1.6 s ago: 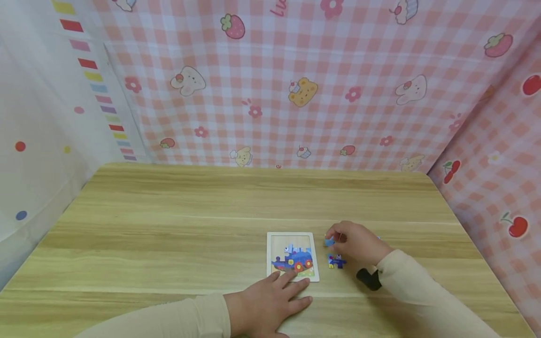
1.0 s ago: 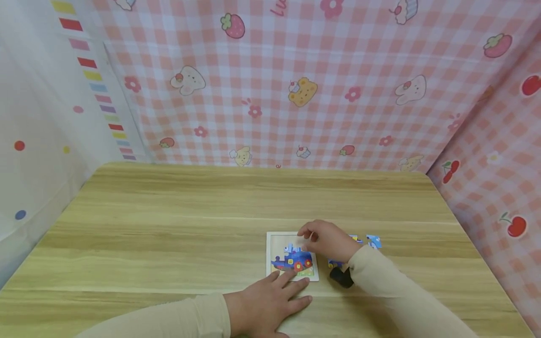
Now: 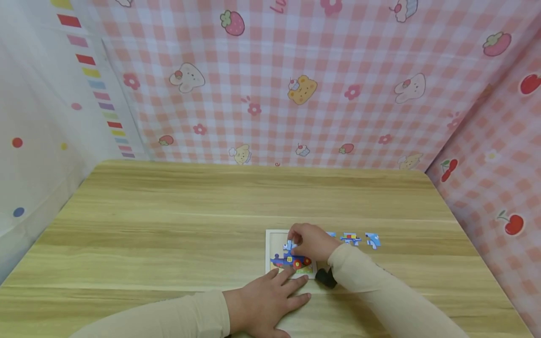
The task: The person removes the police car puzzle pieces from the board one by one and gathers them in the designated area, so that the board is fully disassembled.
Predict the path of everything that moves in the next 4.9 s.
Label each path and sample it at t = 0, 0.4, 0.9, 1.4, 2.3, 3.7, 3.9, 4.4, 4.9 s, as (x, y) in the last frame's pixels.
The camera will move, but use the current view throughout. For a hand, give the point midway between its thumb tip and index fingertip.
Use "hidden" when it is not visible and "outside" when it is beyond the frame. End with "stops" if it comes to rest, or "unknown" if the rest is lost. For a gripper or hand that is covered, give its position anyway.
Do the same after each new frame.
blue puzzle piece with cartoon eye and yellow spot: (288, 253) (288, 252) (289, 248) (306, 238) (347, 245) (356, 259) stops
right hand: (288, 244) (287, 242) (286, 238) (303, 228) (342, 235) (349, 251) (349, 251) (347, 249) (327, 237)

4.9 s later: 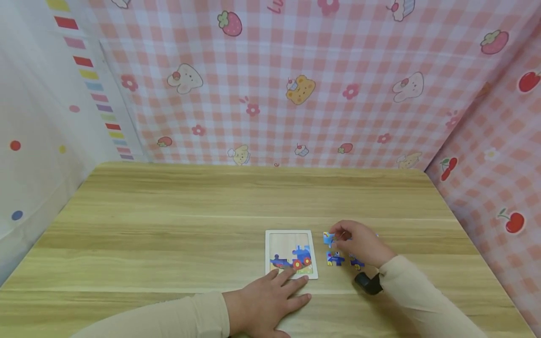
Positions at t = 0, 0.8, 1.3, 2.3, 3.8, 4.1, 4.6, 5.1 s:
blue puzzle piece with car rear: (302, 252) (302, 252) (301, 252) (300, 252) (317, 245) (333, 241) (352, 242) (372, 248)
right hand: (327, 237) (299, 246) (298, 249) (298, 247) (315, 240) (329, 236) (348, 235) (363, 242)

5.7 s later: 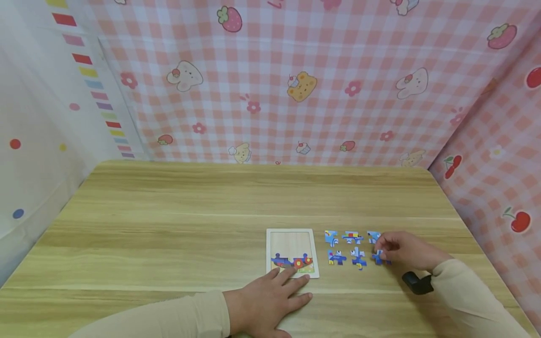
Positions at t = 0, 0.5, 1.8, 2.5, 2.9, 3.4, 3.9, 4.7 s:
right hand: (370, 251) (371, 255) (368, 255) (355, 241) (334, 236) (310, 237) (288, 244) (277, 258)

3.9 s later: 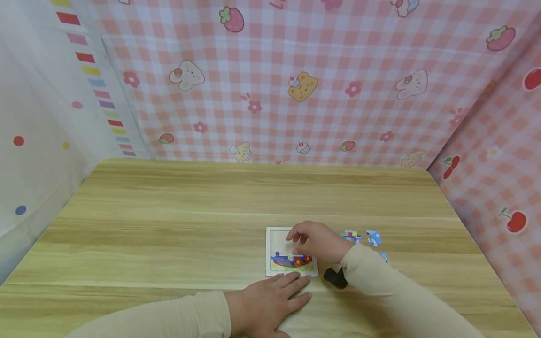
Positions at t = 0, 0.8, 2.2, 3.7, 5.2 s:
corner puzzle piece with car bumper: (278, 261) (278, 261) (281, 261) (319, 255) (339, 278)
right hand: (288, 243) (277, 256) (277, 253) (314, 246) (333, 270)

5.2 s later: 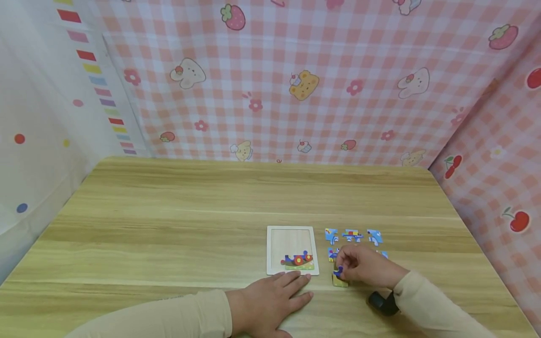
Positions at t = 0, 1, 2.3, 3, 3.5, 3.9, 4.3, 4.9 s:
right hand: (333, 268) (331, 271) (310, 251) (291, 255) (291, 257) (291, 257) (290, 255) (296, 246)

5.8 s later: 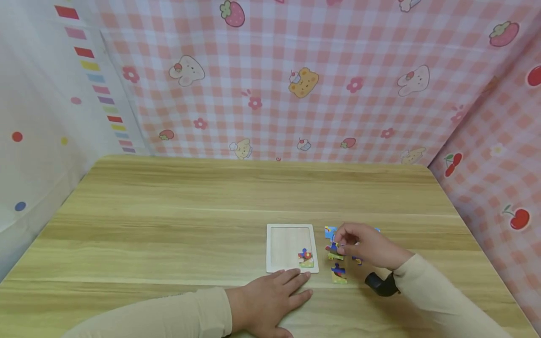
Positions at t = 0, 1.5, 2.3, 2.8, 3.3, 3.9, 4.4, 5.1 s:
edge puzzle piece with red wheel and grass: (336, 252) (360, 274) (359, 273) (358, 273) (358, 273) hidden hidden hidden
right hand: (332, 244) (354, 268) (352, 271) (350, 266) (326, 246) (306, 248) stops

